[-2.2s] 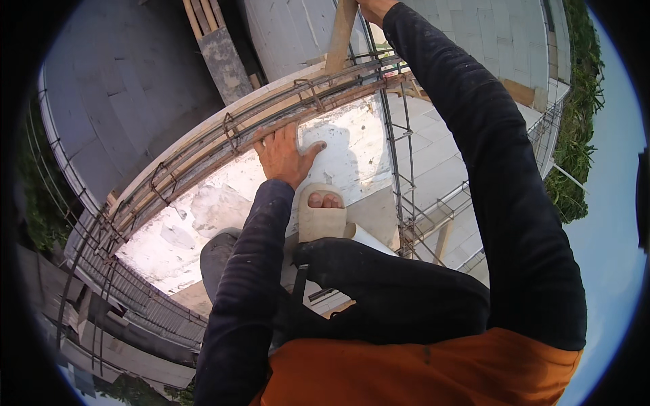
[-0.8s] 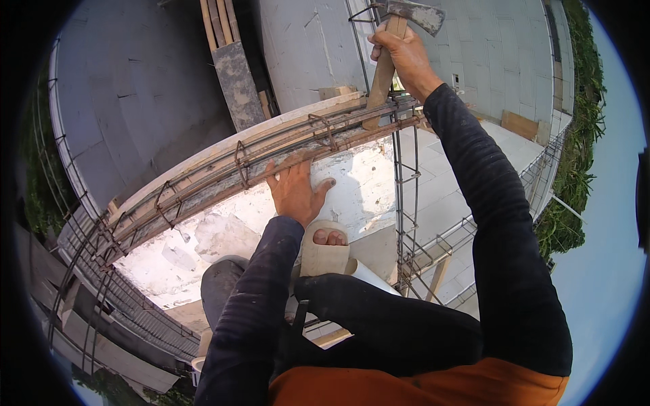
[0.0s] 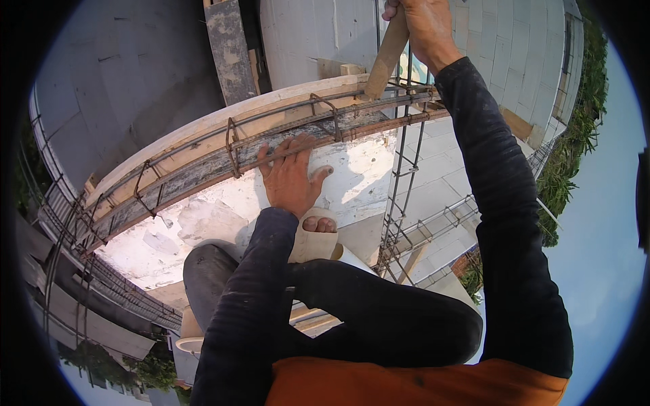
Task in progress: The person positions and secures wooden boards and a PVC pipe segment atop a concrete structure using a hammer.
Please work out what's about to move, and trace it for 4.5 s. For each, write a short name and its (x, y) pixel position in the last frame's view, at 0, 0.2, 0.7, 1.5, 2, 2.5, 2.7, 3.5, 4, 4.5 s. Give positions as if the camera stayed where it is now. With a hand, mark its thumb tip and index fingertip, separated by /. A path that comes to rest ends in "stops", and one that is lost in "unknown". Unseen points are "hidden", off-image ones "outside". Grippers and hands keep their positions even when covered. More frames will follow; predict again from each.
hatchet-style hammer with wooden handle: (392, 43) (392, 56) (383, 77) (394, 234) (370, 198) (365, 234) (342, 286) (339, 277) (358, 291) (410, 151)
left hand: (328, 171)/(313, 142) (332, 167)/(317, 137) (329, 167)/(309, 137) (312, 146)/(288, 106) (304, 127)/(275, 82) (297, 119)/(275, 79) (296, 123)/(274, 85) (302, 143)/(281, 105) (311, 157)/(292, 125) (319, 162)/(302, 129)
right hand: outside (378, 15)/(379, 19) (378, 24)/(379, 23) (390, 241)/(395, 228) (358, 212)/(363, 204) (353, 249)/(358, 239) (337, 281)/(339, 274) (336, 270)/(333, 270) (349, 283)/(351, 280) (400, 173)/(405, 159)

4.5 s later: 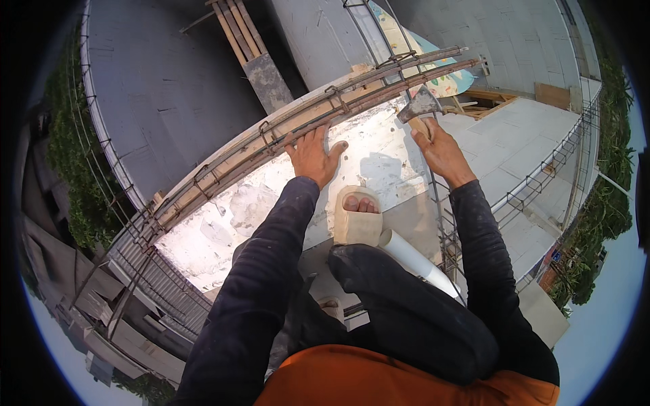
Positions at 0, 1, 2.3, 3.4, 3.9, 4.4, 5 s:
hatchet-style hammer with wooden handle: (420, 114) (411, 112) (430, 138) (420, 166) (387, 240) (404, 172) (435, 196)
small metal nail: hidden hidden hidden hidden (330, 272) (372, 187) hidden
left hand: (345, 147)/(324, 124) (218, 314)/(212, 303) (257, 319)/(259, 315) (242, 352)/(246, 352) (333, 274)/(325, 272) (366, 182)/(368, 177) (359, 77)/(359, 79)
right hand: (417, 134)/(422, 126) (404, 118)/(410, 112) (432, 151)/(437, 147) (401, 207)/(410, 178) (355, 277)/(358, 252) (381, 184)/(378, 180) (419, 188)/(419, 183)

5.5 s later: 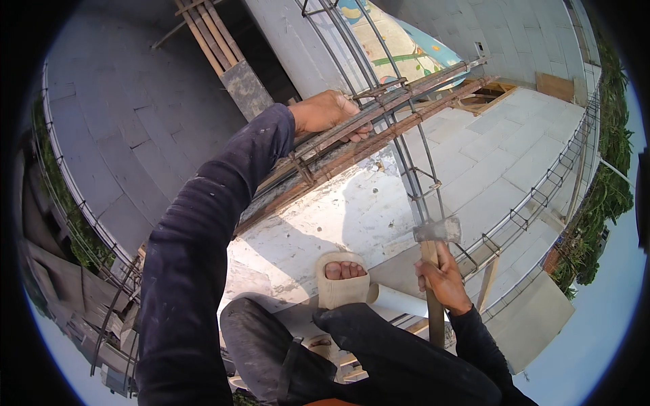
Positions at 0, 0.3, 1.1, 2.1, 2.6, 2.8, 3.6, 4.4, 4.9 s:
hatchet-style hammer with wooden handle: (432, 259) (435, 263) (487, 218) (354, 61) (347, 63) (350, 66) (348, 71) (348, 69) (342, 77)
left hand: (366, 126)/(367, 130) (373, 129)/(370, 130) (365, 135)/(361, 128) (374, 138)/(370, 135) (375, 136)/(371, 135) (375, 138)/(371, 132) (372, 140)/(363, 136) (372, 135)/(371, 131) (360, 146)/(368, 129)
right hand: (417, 263)/(421, 249) (424, 268)/(425, 252) (469, 222)/(476, 196) (291, 7)/outside (279, 14)/outside (273, 15)/outside (277, 21)/(281, 6) (277, 16)/(278, 5) (265, 25)/(263, 16)

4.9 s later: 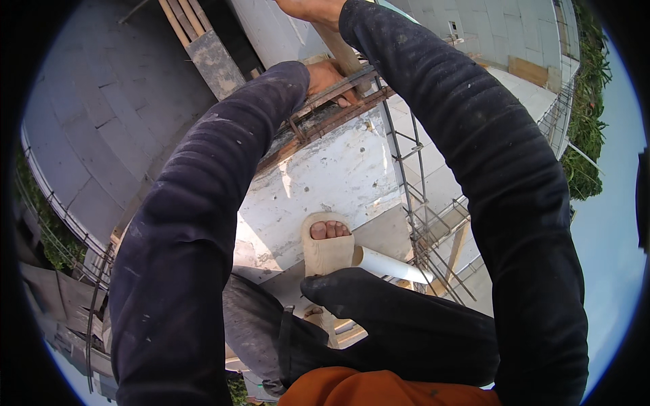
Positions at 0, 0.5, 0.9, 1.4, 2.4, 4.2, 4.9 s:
hatchet-style hammer with wooden handle: (337, 43) (351, 40) (347, 42) (374, 83) (410, 155) (497, 164) (444, 109)
small metal nail: hidden hidden hidden hidden hidden (310, 76) (297, 99)
left hand: (347, 110)/(354, 95) (362, 105)/(357, 98) (363, 104)/(356, 98) (357, 84)/(354, 88) (290, 75)/(281, 80) (322, 76)/(311, 74) (312, 86)/(306, 84)

